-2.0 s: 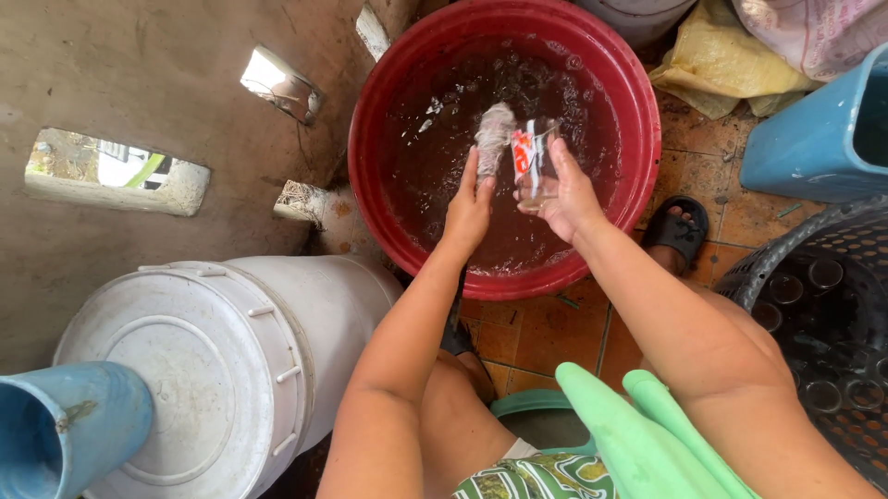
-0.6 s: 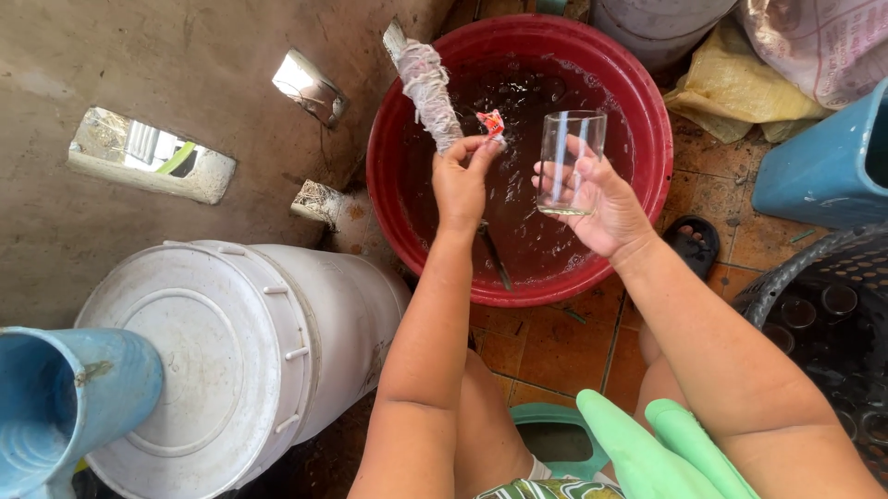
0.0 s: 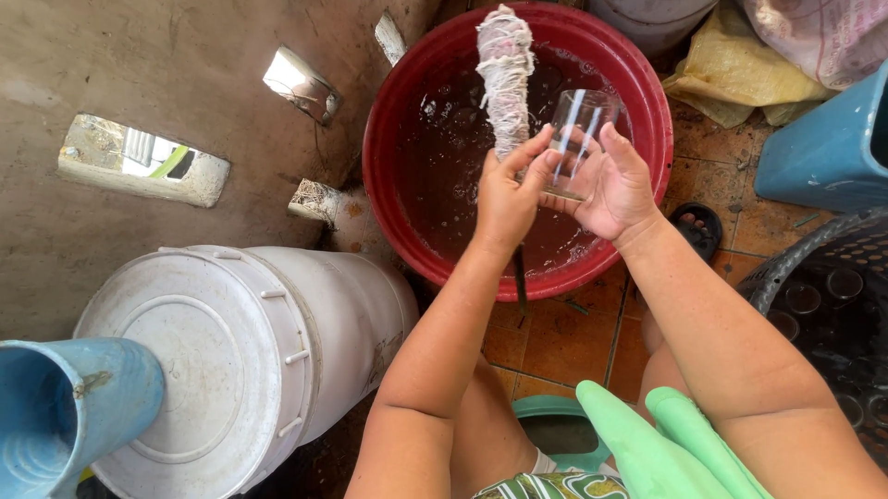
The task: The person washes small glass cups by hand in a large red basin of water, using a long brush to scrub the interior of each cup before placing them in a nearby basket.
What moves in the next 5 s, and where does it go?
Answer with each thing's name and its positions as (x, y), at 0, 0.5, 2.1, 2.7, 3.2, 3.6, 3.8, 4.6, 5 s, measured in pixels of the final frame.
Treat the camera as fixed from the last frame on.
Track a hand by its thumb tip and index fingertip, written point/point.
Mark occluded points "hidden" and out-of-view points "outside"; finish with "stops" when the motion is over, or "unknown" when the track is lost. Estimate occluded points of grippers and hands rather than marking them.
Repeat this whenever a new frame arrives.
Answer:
long brush with white string-wrapped head: (508, 114) (507, 119) (523, 223) (506, 213) (525, 192) (529, 171) (541, 156) (539, 175) (563, 194)
small clear glass cup: (580, 144) (583, 151) (626, 121) (606, 131) (607, 129) (597, 142) (575, 172) (582, 152) (584, 141)
left hand: (556, 159)/(545, 131) (559, 171)/(545, 138) (522, 237)/(533, 232) (494, 248)/(516, 219) (522, 207)/(508, 194) (527, 209)/(515, 172) (535, 194)/(530, 152) (530, 215)/(528, 171) (543, 227)/(544, 183)
right hand: (600, 132)/(565, 126) (614, 122)/(567, 128) (648, 112)/(608, 112) (625, 130)/(597, 125) (627, 123)/(603, 121) (616, 113)/(581, 127) (586, 132)/(564, 154) (594, 130)/(571, 143) (605, 124)/(569, 135)

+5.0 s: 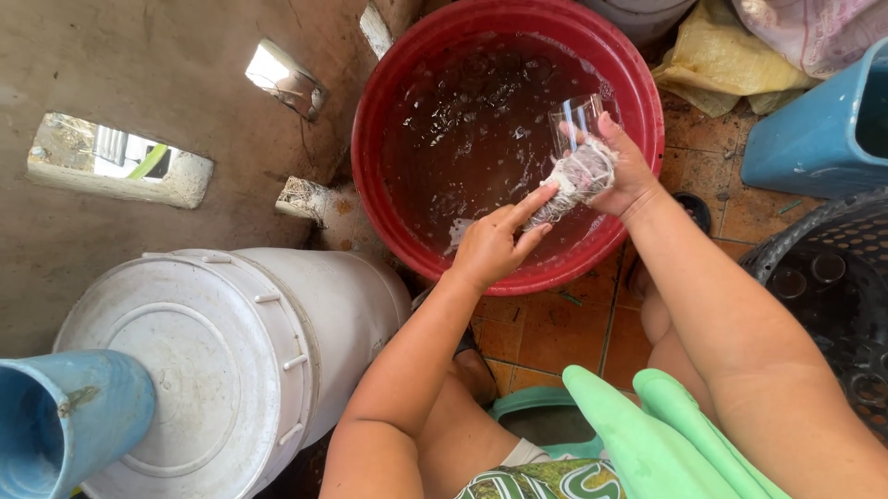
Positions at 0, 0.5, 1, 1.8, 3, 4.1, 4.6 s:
long brush with white string-wrapped head: (563, 191) (529, 161) (563, 196) (560, 194) (498, 170) (461, 159) (543, 181)
small clear glass cup: (581, 136) (587, 164) (582, 147) (577, 142) (570, 171) (540, 144) (556, 166)
left hand: (543, 225)/(544, 180) (526, 210)/(523, 164) (538, 228)/(543, 187) (536, 226)/(541, 183) (497, 206)/(487, 162) (446, 197)/(444, 163) (506, 198)/(525, 178)
right hand: (603, 118)/(566, 129) (594, 128)/(561, 151) (602, 124)/(564, 138) (609, 122)/(567, 131) (573, 175)/(563, 166) (562, 124)/(540, 137) (578, 125)/(544, 151)

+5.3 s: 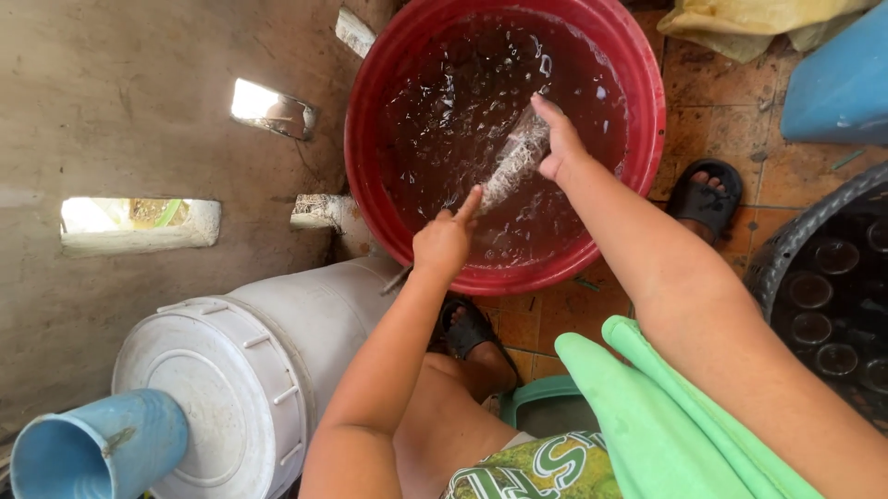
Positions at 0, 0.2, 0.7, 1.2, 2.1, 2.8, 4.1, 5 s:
long brush with white string-wrapped head: (505, 176) (506, 177) (521, 172) (533, 162) (517, 150) (508, 150) (452, 192) (425, 176)
small clear glass cup: (530, 136) (538, 119) (551, 115) (547, 108) (542, 96) (535, 89) (531, 115) (523, 148)
left hand: (477, 224)/(479, 186) (493, 226)/(486, 214) (500, 233)/(501, 201) (513, 204)/(515, 179) (494, 203)/(497, 169) (489, 212)/(481, 181) (455, 260)/(443, 228) (430, 232)/(414, 189)
right hand: (537, 100)/(541, 104) (544, 93)/(542, 95) (562, 89)/(546, 93) (556, 80)/(538, 89) (548, 70)/(528, 81) (561, 52)/(529, 67) (538, 128)/(516, 117) (539, 128)/(522, 115)

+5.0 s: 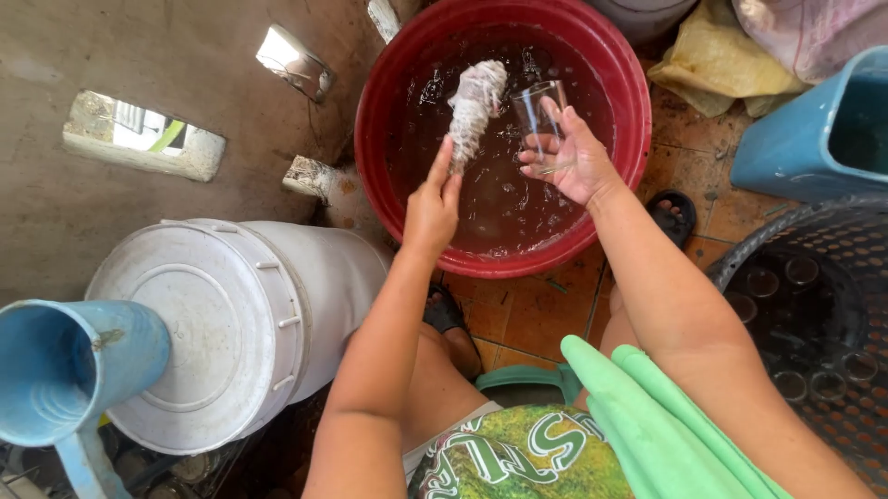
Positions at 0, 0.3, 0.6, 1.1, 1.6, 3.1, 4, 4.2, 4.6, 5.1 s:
long brush with white string-wrapped head: (468, 128) (514, 167) (531, 172) (495, 137) (453, 130) (539, 176) (535, 171) (518, 152) (518, 157) (529, 170)
small clear glass cup: (545, 126) (545, 119) (557, 114) (548, 127) (538, 134) (565, 117) (561, 126) (565, 127) (566, 128) (560, 116)
left hand: (462, 179)/(454, 138) (486, 213)/(490, 178) (494, 214)/(499, 178) (476, 190)/(473, 153) (450, 171)/(441, 139) (501, 214)/(506, 176) (500, 209)/(505, 174) (494, 198)/(494, 161) (492, 199)/(493, 165) (492, 206)/(497, 172)
right hand: (567, 107)/(547, 100) (562, 109)/(542, 106) (575, 105)/(548, 110) (546, 122)/(548, 93) (518, 153)/(548, 101) (582, 105)/(551, 97) (587, 97)/(544, 108) (583, 101)/(553, 116) (589, 102)/(545, 112) (566, 124)/(545, 112)

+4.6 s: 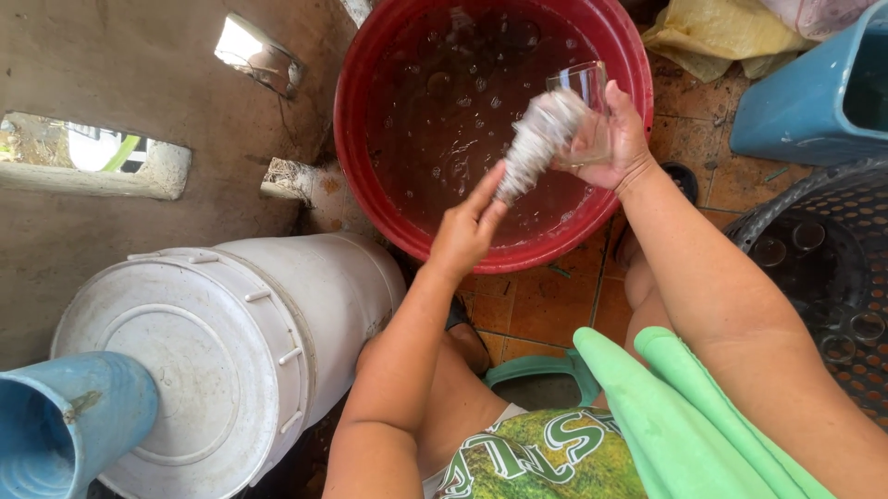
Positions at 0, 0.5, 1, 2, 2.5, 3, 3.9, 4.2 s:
long brush with white string-wrapped head: (530, 152) (542, 166) (409, 122) (422, 151) (419, 129) (408, 133) (479, 134) (500, 144)
small clear glass cup: (581, 116) (572, 103) (556, 172) (557, 51) (557, 19) (512, 99) outside outside
left hand: (503, 202)/(502, 163) (502, 208)/(506, 170) (409, 175)/(391, 141) (409, 187)/(396, 161) (408, 177)/(400, 150) (400, 182)/(395, 153) (463, 168)/(450, 148) (487, 177)/(472, 157)
right hand: (609, 86)/(555, 99) (583, 113)/(554, 99) (561, 152)/(575, 159) (576, 18)/(582, 6) outside/(576, 42) (530, 72)/(498, 117) unknown

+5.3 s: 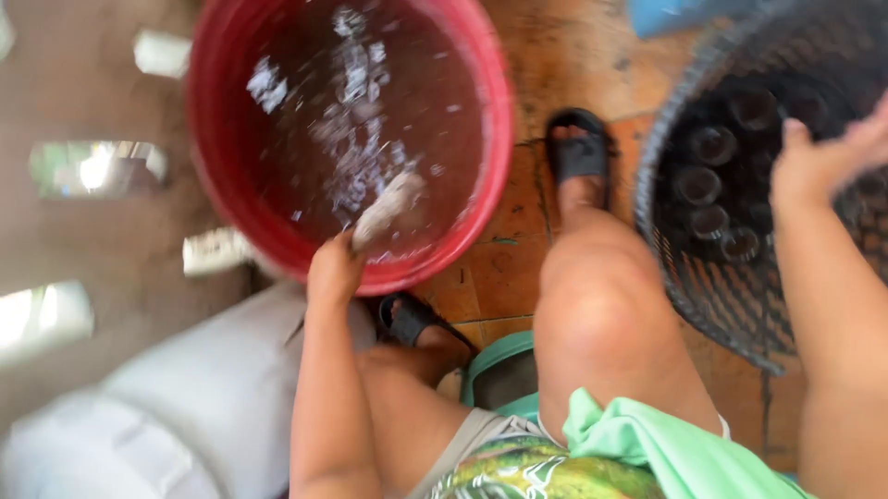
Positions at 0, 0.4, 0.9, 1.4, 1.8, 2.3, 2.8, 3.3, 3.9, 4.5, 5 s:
long brush with white string-wrapped head: (379, 216) (339, 240) (290, 192) (269, 107) (278, 105) (335, 159) (290, 170) (298, 165) (177, 191) (302, 197) (260, 189)
small clear glass cup: hidden hidden hidden hidden hidden (360, 129) (330, 120) (348, 111) (315, 142) (325, 128) (321, 133)
left hand: (357, 256)/(359, 238) (315, 276)/(323, 248) (278, 237)/(283, 216) (262, 134)/(265, 129) (277, 138)/(261, 120) (317, 185)/(322, 180) (274, 208)/(280, 188) (277, 213)/(275, 171) (176, 253)/(153, 213) (306, 253)/(286, 215) (278, 240)/(254, 205)
right hand: (790, 124)/(886, 101) (409, 136)/(394, 64) (349, 322)/(329, 283) (357, 297)/(339, 257) (363, 298)/(344, 255) (354, 168)/(353, 128) (327, 80)/(320, 69) (347, 49)/(356, 88) (316, 141)/(325, 157) (306, 113)/(330, 113) (304, 116)/(326, 111)

